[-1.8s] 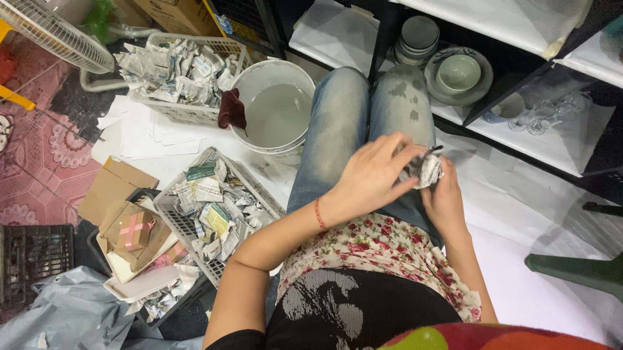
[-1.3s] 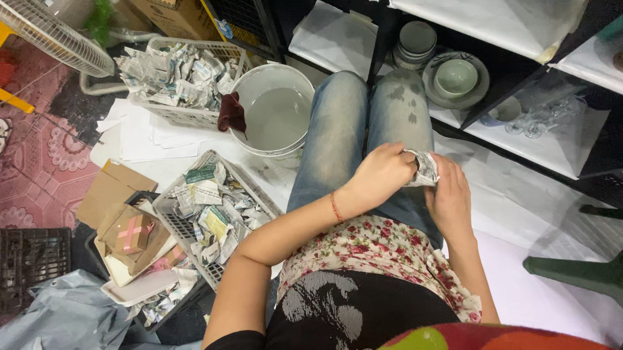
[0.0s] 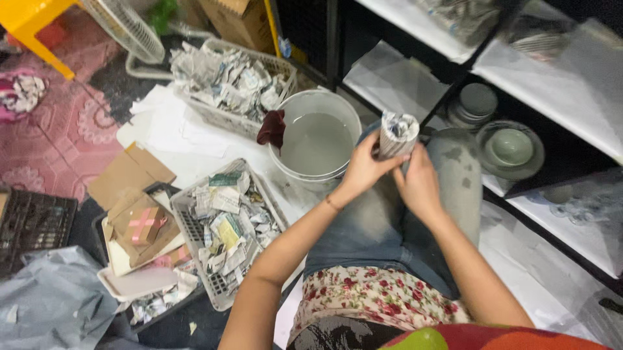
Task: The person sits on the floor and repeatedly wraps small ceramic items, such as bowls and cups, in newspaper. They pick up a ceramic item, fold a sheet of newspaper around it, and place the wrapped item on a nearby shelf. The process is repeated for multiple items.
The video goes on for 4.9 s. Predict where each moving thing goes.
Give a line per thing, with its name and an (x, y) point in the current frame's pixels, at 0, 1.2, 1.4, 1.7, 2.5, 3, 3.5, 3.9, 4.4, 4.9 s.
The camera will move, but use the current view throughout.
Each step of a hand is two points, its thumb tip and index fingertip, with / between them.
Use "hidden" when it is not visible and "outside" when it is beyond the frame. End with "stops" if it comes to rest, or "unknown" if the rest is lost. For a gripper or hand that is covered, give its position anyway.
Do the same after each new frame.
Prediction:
newspaper-wrapped tall item: (397, 134) hidden hidden hidden hidden hidden (394, 43) (394, 43) (394, 43) hidden
newspaper sheet with green patch: hidden hidden hidden hidden (208, 220) (233, 194) (356, 168) (428, 161) (515, 176) (536, 205)
right hand: (396, 167)/(412, 141) (444, 77)/(439, 73) unknown

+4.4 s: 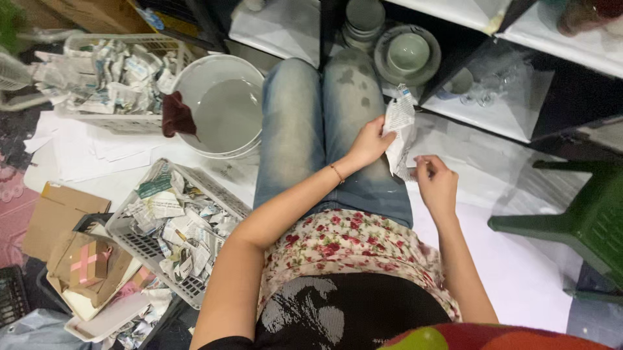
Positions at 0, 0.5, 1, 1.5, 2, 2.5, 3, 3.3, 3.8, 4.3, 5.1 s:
newspaper sheet with green patch: (399, 131) (434, 148) (446, 131) (444, 144) (425, 139) (402, 163) (368, 181) (352, 168) (348, 170) (346, 177) (355, 163)
clear stemmed glass: (479, 89) (479, 89) (492, 96) (517, 134) (422, 138) (397, 148) (374, 162) (356, 143) (345, 140) (351, 140) hidden
left hand: (394, 133)/(392, 124) (430, 144)/(439, 122) (436, 131)/(436, 129) (425, 146)/(427, 142) (402, 161)/(413, 135) (394, 168)/(406, 141) (367, 173)/(387, 155) (355, 147)/(369, 135) (345, 146)/(355, 130) (350, 146)/(359, 137) (352, 155)/(346, 111)
right hand: (419, 159)/(417, 160) (475, 116)/(494, 93) (484, 112)/(487, 111) (525, 166)/(521, 163) (455, 147)/(451, 147) (421, 153)/(442, 139) (388, 176)/(396, 150) (370, 155)/(377, 142) (365, 155)/(365, 146) (369, 151)/(377, 138) (365, 151)/(376, 143)

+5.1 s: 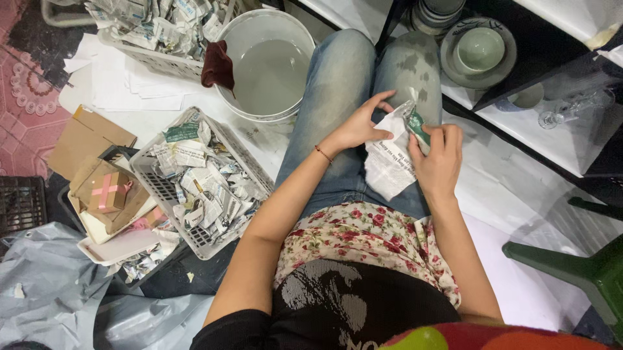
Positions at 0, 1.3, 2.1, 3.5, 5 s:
newspaper sheet with green patch: (396, 148) (412, 147) (416, 149) (415, 146) (393, 138)
left hand: (393, 138)/(397, 89) (401, 132)/(401, 126) (392, 148)/(395, 144) (404, 152)/(415, 128) (398, 146)/(399, 132)
right hand: (412, 136)/(426, 129) (419, 145)/(425, 129) (421, 153)/(429, 143) (423, 151)/(429, 133) (404, 151)/(403, 141)

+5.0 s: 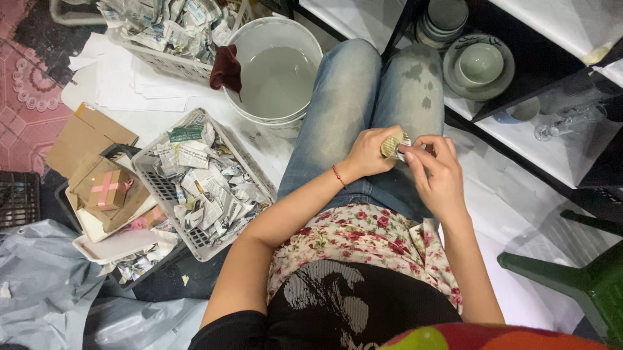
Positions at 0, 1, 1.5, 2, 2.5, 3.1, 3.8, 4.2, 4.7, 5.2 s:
newspaper sheet with green patch: (394, 146) (391, 142) (393, 153) (394, 139) (377, 97) (400, 35) (470, 31) (443, 32) hidden hidden
left hand: (398, 154)/(400, 140) (400, 148)/(395, 134) (400, 152)/(401, 138) (400, 148)/(401, 128) (377, 114)/(367, 79) (395, 51)/(396, 31) (464, 37)/(468, 32) (456, 45)/(460, 36) (280, 151)/(274, 139) (235, 195)/(220, 200)
right hand: (406, 158)/(405, 148) (395, 156)/(393, 145) (398, 152)/(410, 144) (397, 149)/(412, 134) (367, 106)/(380, 83) (398, 59)/(398, 39) (477, 40)/(463, 33) (446, 37)/(430, 36) (276, 132)/(272, 130) (249, 176)/(248, 175)

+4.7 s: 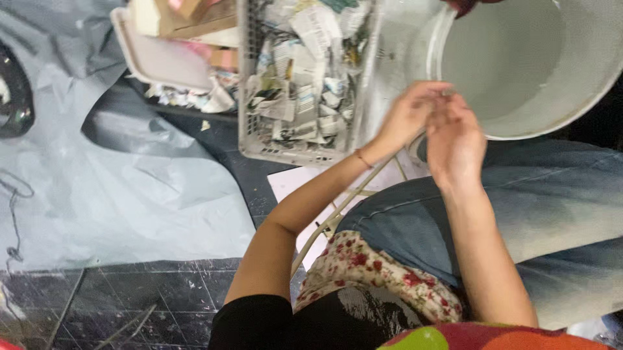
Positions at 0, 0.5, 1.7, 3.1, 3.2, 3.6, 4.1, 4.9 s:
newspaper sheet with light blue print: hidden hidden (363, 93) outside outside outside outside outside
left hand: (427, 109)/(438, 90) (316, 75)/(296, 63) (345, 105)/(355, 90) outside outside outside outside outside
right hand: (464, 106)/(457, 91) (375, 112)/(370, 103) (352, 161)/(384, 121) outside outside outside outside outside

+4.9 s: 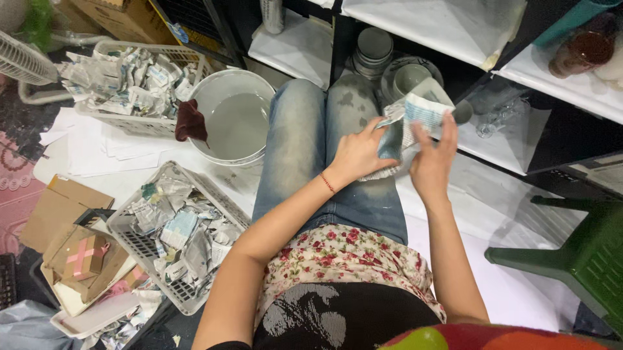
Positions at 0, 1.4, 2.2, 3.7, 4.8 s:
newspaper sheet with light blue print: (404, 129) (366, 172) (366, 158) (365, 156) (356, 158)
blue patterned ceramic cup: (459, 112) (367, 134) (399, 137) (348, 135) (362, 129)
left hand: (395, 164)/(386, 124) (370, 186)/(363, 166) (368, 172)/(357, 136) (350, 149)/(342, 126) (356, 125)/(372, 106)
right hand: (424, 152)/(417, 124) (369, 161)/(377, 147) (389, 152)/(394, 141) (355, 165)/(357, 140) (377, 143)/(389, 136)

